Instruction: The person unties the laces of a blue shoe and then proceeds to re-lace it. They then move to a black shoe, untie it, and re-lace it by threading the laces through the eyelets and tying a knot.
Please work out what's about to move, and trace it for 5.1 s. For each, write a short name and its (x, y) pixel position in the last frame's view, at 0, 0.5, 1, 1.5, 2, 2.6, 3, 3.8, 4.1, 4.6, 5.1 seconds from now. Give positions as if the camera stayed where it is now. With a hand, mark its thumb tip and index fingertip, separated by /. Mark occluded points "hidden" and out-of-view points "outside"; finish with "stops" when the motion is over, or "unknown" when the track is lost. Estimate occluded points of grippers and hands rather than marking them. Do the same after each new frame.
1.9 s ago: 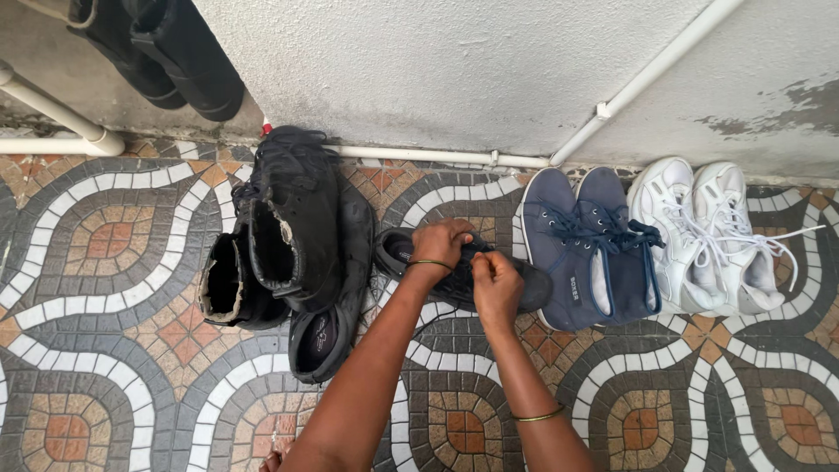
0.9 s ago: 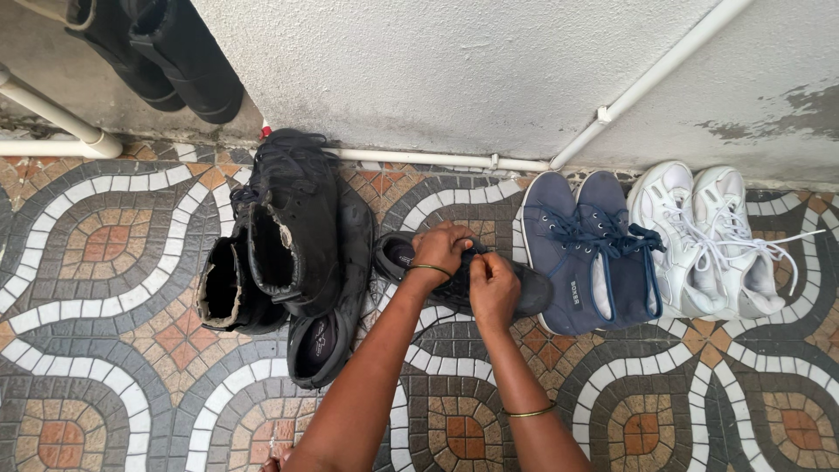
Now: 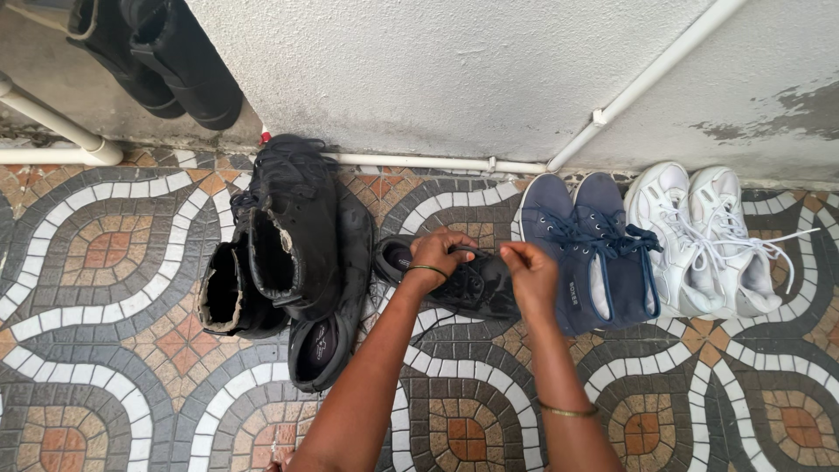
thin black shoelace: (482, 253) (478, 247) (509, 224) (463, 280) (482, 265) (470, 263) (468, 261) (468, 258) (469, 256) (474, 250) (508, 211)
left hand: (473, 259)/(473, 248) (473, 259)/(471, 247) (460, 262)/(464, 245) (453, 277)/(453, 266) (457, 274)/(453, 262) (462, 246)/(465, 242) (461, 245)/(465, 240) (462, 246)/(466, 240) (465, 248)/(469, 240) (473, 234)/(471, 239) (454, 238)/(455, 236)
right hand: (499, 252)/(499, 247) (491, 223)/(486, 227) (573, 192)/(587, 179) (469, 310)/(462, 306) (502, 249)/(492, 234) (472, 266)/(467, 272) (470, 260)/(468, 269) (471, 259)/(468, 270) (472, 257)/(468, 265) (475, 256)/(479, 263) (545, 161)/(542, 160)

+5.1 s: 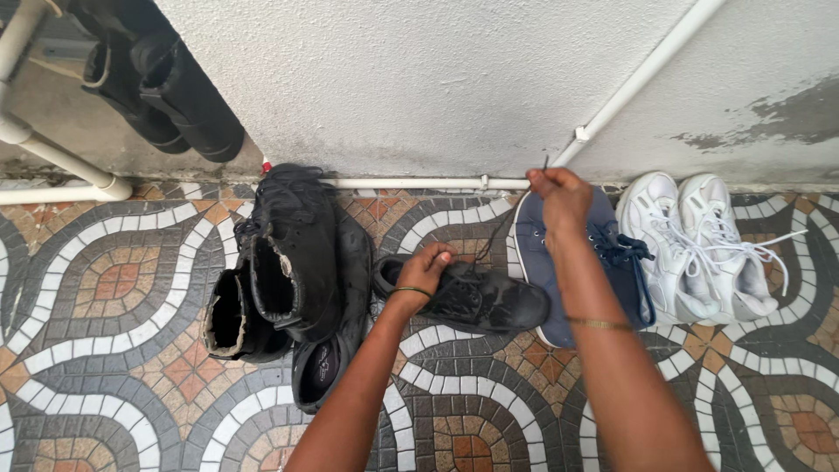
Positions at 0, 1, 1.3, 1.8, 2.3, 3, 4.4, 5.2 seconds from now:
black lace-up shoe: (461, 295) (455, 276) (453, 270) (453, 270) (450, 269) (450, 270) (446, 270) (450, 278)
thin black shoelace: (499, 227) (491, 253) (476, 262) (454, 255) (451, 259) (451, 262) (447, 267) (445, 289)
left hand: (449, 255)/(450, 253) (446, 264)/(447, 256) (445, 263)/(445, 255) (449, 269)/(446, 261) (443, 268)/(440, 264) (445, 267)/(444, 260) (441, 267)/(437, 239) (434, 262)/(427, 248)
right hand: (532, 177)/(529, 177) (549, 252)/(544, 249) (509, 272)/(496, 260) (460, 243)/(451, 231) (457, 242)/(452, 239) (454, 252)/(450, 248) (456, 265)/(453, 252) (449, 328)/(435, 319)

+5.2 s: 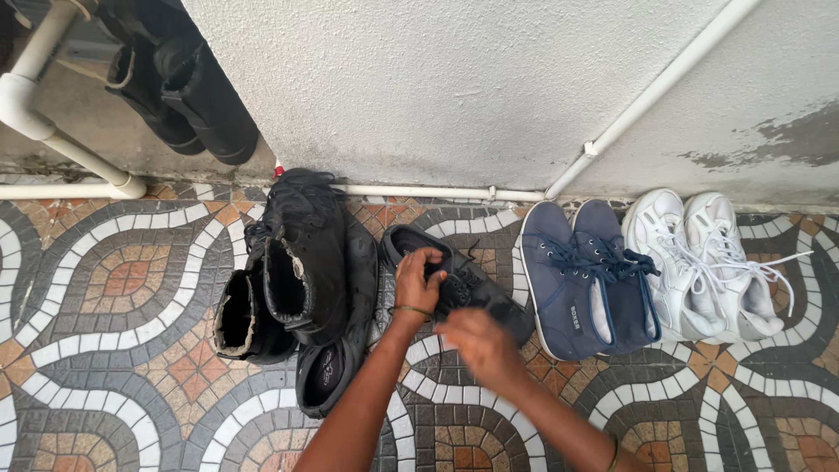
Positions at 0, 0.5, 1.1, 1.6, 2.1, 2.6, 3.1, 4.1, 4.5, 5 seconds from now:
black lace-up shoe: (456, 286) (453, 287) (455, 284) (460, 269) (463, 288) (459, 293) stops
thin black shoelace: (452, 298) (454, 280) (456, 276) (466, 256) (462, 294) stops
left hand: (440, 270)/(434, 255) (443, 286)/(434, 285) (438, 276)/(432, 277) (438, 247)/(439, 248) (457, 283)/(460, 291) (459, 280)/(463, 282) (457, 277)/(456, 279) (458, 282)/(460, 281) (461, 282)/(462, 282) (450, 278)/(445, 274)
right hand: (455, 337)/(442, 328) (472, 260)/(466, 257) (498, 250)/(487, 245) (523, 264)/(516, 252) (460, 317)/(464, 313) (463, 292)/(471, 294) (465, 298)/(465, 301) (470, 300)/(474, 298) (463, 305)/(475, 280) (492, 302)/(496, 300)

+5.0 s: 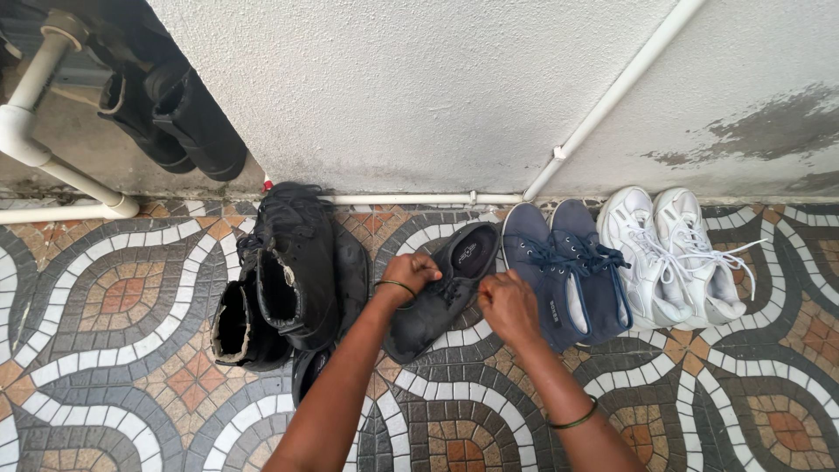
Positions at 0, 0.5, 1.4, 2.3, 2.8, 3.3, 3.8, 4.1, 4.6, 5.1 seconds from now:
left hand: (440, 276)/(436, 273) (433, 285)/(432, 285) (435, 273)/(438, 274) (443, 271)/(450, 268) (451, 276)/(450, 271) (454, 274)/(455, 263) (454, 277)/(456, 263) (453, 272)/(453, 271) (451, 271)/(447, 272) (451, 272)/(452, 260)
right hand: (480, 296)/(483, 295) (467, 310)/(469, 304) (451, 271)/(444, 267) (462, 286)/(455, 277) (462, 274)/(457, 268) stops

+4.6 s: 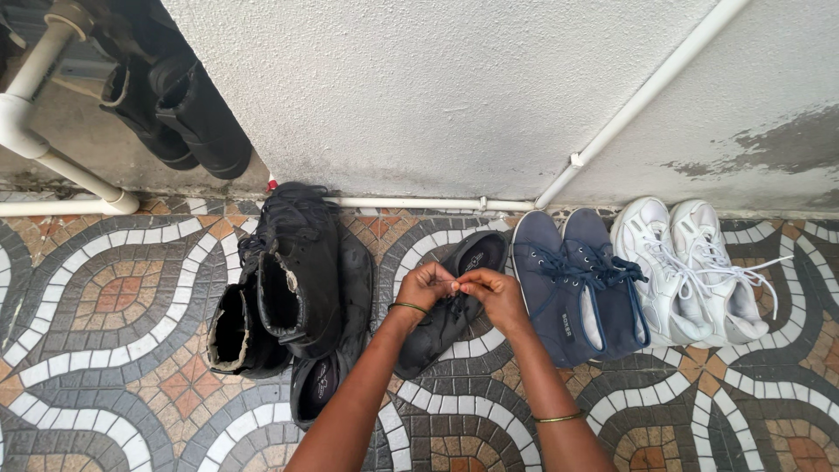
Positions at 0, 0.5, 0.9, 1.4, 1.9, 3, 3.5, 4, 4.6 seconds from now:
thin black shoelace: (458, 290) (459, 290) (466, 286) (471, 286) (474, 282) (470, 277) (471, 277) (464, 289) (461, 293)
right hand: (462, 287)/(458, 281) (461, 289)/(458, 281) (467, 281)/(467, 276) (469, 278)/(469, 276) (465, 279)/(467, 276) (460, 279)/(458, 281) (463, 283)/(459, 279) (458, 293)/(464, 287) (460, 297)/(464, 297)

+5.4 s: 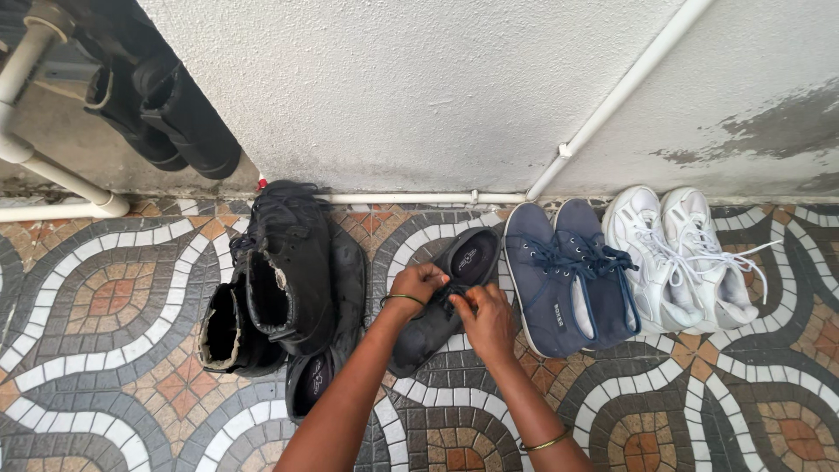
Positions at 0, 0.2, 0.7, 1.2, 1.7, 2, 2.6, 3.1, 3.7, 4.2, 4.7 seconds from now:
black lace-up shoe: (440, 299) (440, 299) (443, 297) (444, 293) (487, 268) (468, 294) hidden hidden hidden hidden hidden
black shoe without laces: (336, 333) (336, 333) (336, 333) (336, 333) (336, 333) (336, 333) (355, 322) (400, 235) (323, 44) outside outside
worn black ankle boot: (290, 269) (290, 269) (290, 269) (290, 269) (290, 269) (290, 269) (236, 294) hidden hidden hidden hidden
left hand: (446, 279)/(442, 280) (447, 276)/(439, 279) (443, 272)/(436, 277) (470, 294)/(429, 256) (467, 283)/(442, 250) (422, 309)/(401, 274) (388, 295)/(362, 262) (383, 263)/(352, 252) (334, 135)/(225, 33) (287, 81)/outside (268, 66)/outside
right hand: (452, 300)/(469, 302) (451, 298)/(463, 305) (452, 306)/(463, 310) (478, 297)/(484, 286) (472, 298)/(489, 293) (477, 308)/(493, 295) (344, 346)/(353, 328) (438, 244)/(435, 203) (390, 109)/outside (361, 151)/(324, 127) outside

